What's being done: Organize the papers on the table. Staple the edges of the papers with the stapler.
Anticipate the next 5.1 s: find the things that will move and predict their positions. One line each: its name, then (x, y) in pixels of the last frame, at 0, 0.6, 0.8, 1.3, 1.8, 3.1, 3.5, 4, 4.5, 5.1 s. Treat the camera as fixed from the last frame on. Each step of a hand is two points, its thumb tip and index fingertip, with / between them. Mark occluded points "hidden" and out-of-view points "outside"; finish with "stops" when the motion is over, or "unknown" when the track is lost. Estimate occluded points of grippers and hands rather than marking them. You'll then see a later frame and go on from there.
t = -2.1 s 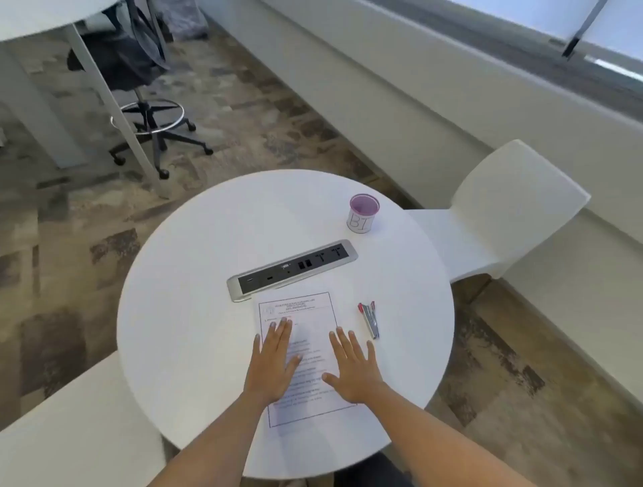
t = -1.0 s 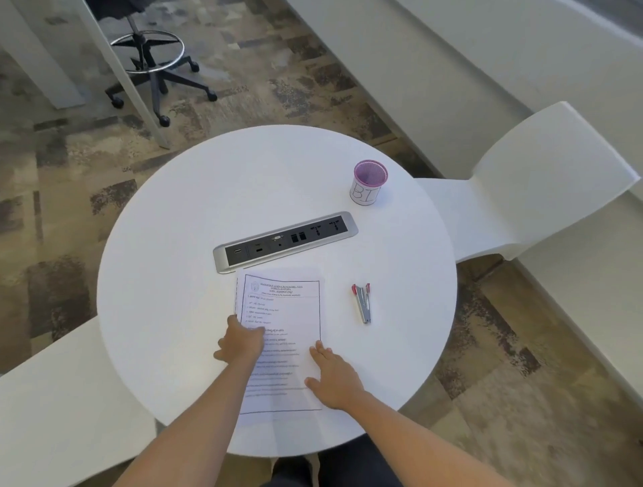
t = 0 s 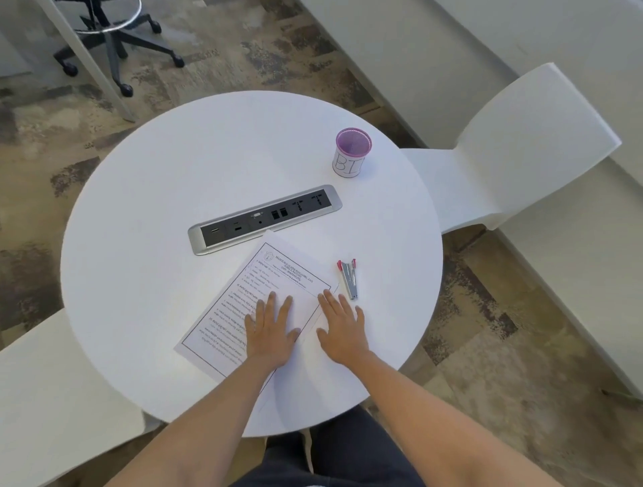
small silver and pink stapler: (349, 279) (349, 279) (349, 279) (359, 293) (356, 312) (336, 322) (333, 316) (332, 323) (330, 320) (345, 319)
left hand: (296, 325)/(285, 295) (317, 317)/(304, 286) (318, 318)/(306, 288) (320, 319)/(309, 288) (319, 318)/(309, 287) (320, 318)/(310, 287) (321, 319)/(312, 287) (322, 319)/(315, 284) (322, 318)/(323, 289) (320, 320)/(323, 288)
right hand: (320, 326)/(323, 292) (321, 329)/(317, 303) (353, 304)/(328, 279) (369, 292)/(362, 289) (362, 301)/(352, 300) (330, 320)/(339, 319) (333, 312)/(334, 312) (332, 324)/(333, 318) (330, 319)/(334, 323) (342, 301)/(341, 315)

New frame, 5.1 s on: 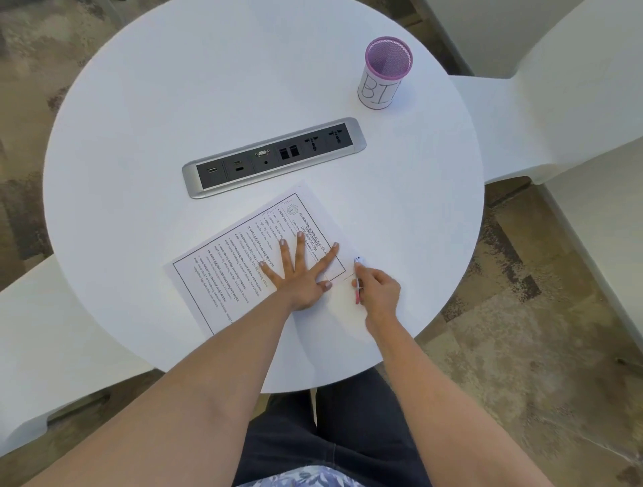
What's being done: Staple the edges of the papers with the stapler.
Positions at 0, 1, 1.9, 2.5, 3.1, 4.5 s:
small silver and pink stapler: (359, 282) (345, 286) (335, 279) (345, 281) (341, 280) (363, 270)
right hand: (356, 262)/(355, 278) (340, 283)/(345, 289) (335, 282)/(343, 284) (341, 281)/(347, 285) (336, 280)/(341, 284) (359, 269)/(363, 269)

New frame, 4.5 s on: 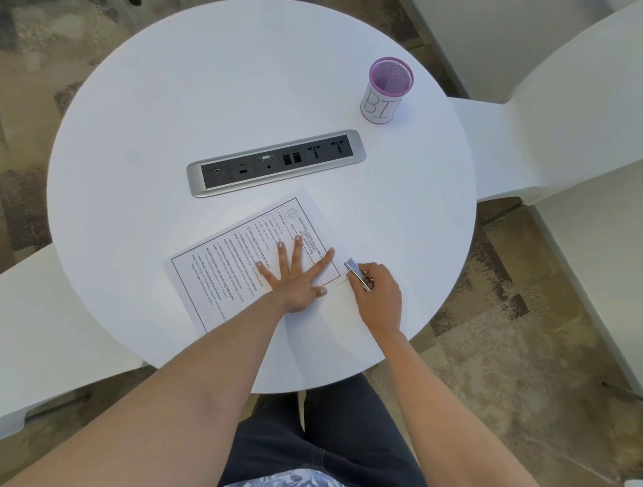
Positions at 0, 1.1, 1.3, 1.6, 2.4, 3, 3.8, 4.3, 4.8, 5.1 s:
printed white paper sheets: (255, 269) (340, 245) (355, 260) stops
small silver and pink stapler: (358, 275) (354, 308) (343, 316) (338, 306) (318, 300) (317, 299) (318, 299) (313, 298) (320, 297) (313, 300)
left hand: (326, 286)/(330, 250) (307, 276)/(309, 239) (308, 265)/(314, 242) (315, 306)/(310, 250) (319, 312)/(313, 253) stops
right hand: (353, 274)/(358, 274) (355, 314)/(362, 310) (339, 324)/(351, 325) (333, 305)/(339, 305) (322, 303)/(314, 293) (319, 302)/(314, 295) (319, 301)/(313, 290) (322, 305)/(314, 295) (317, 299)/(312, 288) (321, 306)/(311, 294)

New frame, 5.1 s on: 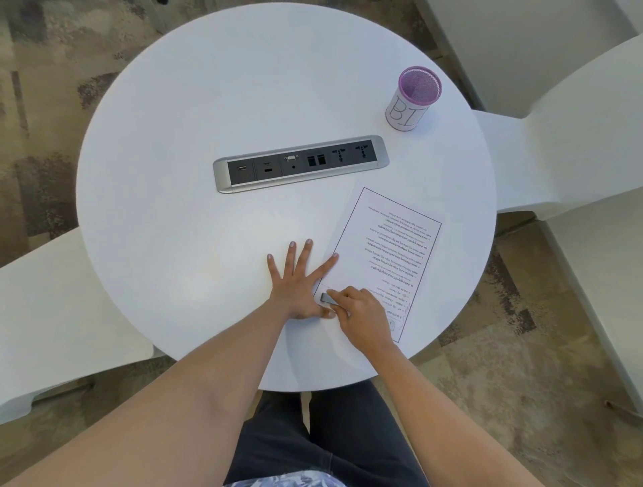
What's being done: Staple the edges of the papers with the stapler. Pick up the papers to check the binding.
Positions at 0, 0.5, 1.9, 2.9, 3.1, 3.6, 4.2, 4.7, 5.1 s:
printed white paper sheets: (379, 264) (379, 264) (379, 264) (379, 264) (379, 264) (377, 271) (365, 226) (341, 209) (354, 248)
small silver and pink stapler: (332, 301) (335, 297) (355, 289) (375, 294) (378, 304) (379, 304) (371, 276) (407, 255) (477, 194)
left hand: (336, 315)/(334, 253) (337, 314)/(334, 254) (338, 317)/(334, 252) (336, 315)/(330, 249) (336, 313)/(298, 254) (346, 309)/(326, 296) (343, 249)/(337, 268) (327, 177)/(348, 215) (359, 192)/(354, 169)
right hand: (339, 307)/(331, 295) (334, 299)/(329, 293) (346, 284)/(349, 280) (368, 289)/(369, 288) (371, 303)/(375, 294) (371, 307)/(373, 297) (367, 275)/(366, 277) (394, 248)/(407, 269) (409, 216)/(431, 217)

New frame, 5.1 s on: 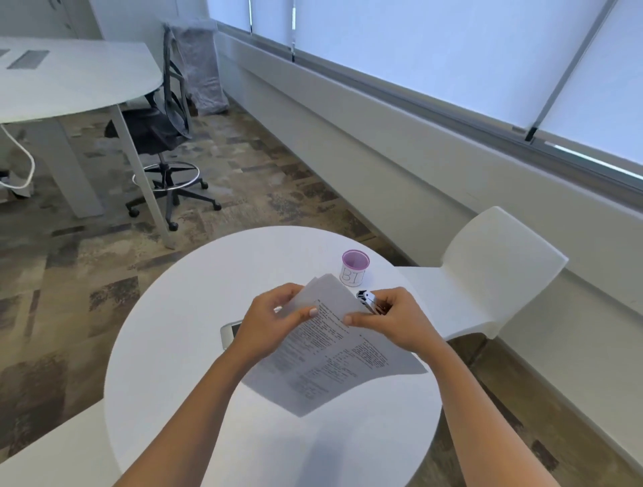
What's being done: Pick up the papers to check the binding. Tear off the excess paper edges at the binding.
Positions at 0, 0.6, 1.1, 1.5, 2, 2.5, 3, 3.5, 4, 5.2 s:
printed white paper sheets: (327, 346) (329, 350) (334, 310) (338, 339) (340, 340) (339, 357) (338, 373) (334, 340) (318, 376) (292, 337)
small silver and pink stapler: (371, 302) (412, 284) (356, 305) (354, 309) (353, 309) (356, 310) (356, 317) (355, 316) (354, 313) (354, 389)
left hand: (320, 307)/(317, 301) (323, 286)/(323, 289) (325, 278)/(330, 281) (323, 279)/(332, 288) (325, 280)/(335, 291) (327, 283)/(335, 292) (327, 287)/(333, 294) (328, 289)/(336, 300) (325, 283)/(332, 291) (279, 302)/(285, 305)
right hand: (344, 315)/(358, 319) (390, 271)/(412, 254) (345, 306)/(355, 304) (340, 309)/(348, 306) (348, 308)/(348, 304) (344, 306)/(346, 297) (344, 312)/(345, 303) (348, 312)/(347, 302) (343, 307)/(346, 301) (352, 380)/(353, 384)

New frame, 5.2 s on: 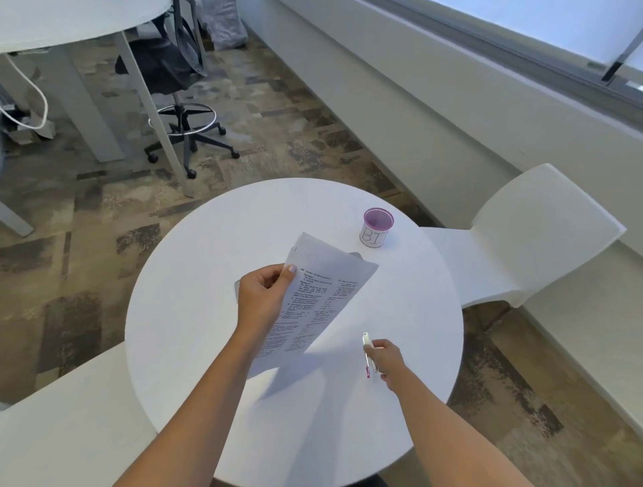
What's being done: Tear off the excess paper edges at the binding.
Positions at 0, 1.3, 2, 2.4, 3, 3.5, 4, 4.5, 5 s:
printed white paper sheets: (304, 303) (333, 306) (321, 293) (321, 304) (320, 301) (343, 281) (333, 283) (333, 284) (315, 250)
small silver and pink stapler: (368, 354) (376, 367) stops
left hand: (292, 266)/(298, 270) (324, 259)/(331, 263) (328, 245)/(336, 249) (336, 242)/(343, 247) (340, 242)/(348, 249) (337, 233)/(344, 246) (335, 233)/(344, 240) (330, 228)/(337, 237) (297, 219)/(304, 229)
right hand: (366, 346)/(366, 349) (339, 270)/(338, 268) (341, 253)/(339, 258) (342, 252)/(344, 256) (343, 254)/(335, 259) (343, 243)/(343, 248) (343, 237)/(341, 244) (339, 237)/(341, 248) (381, 201)/(382, 203)

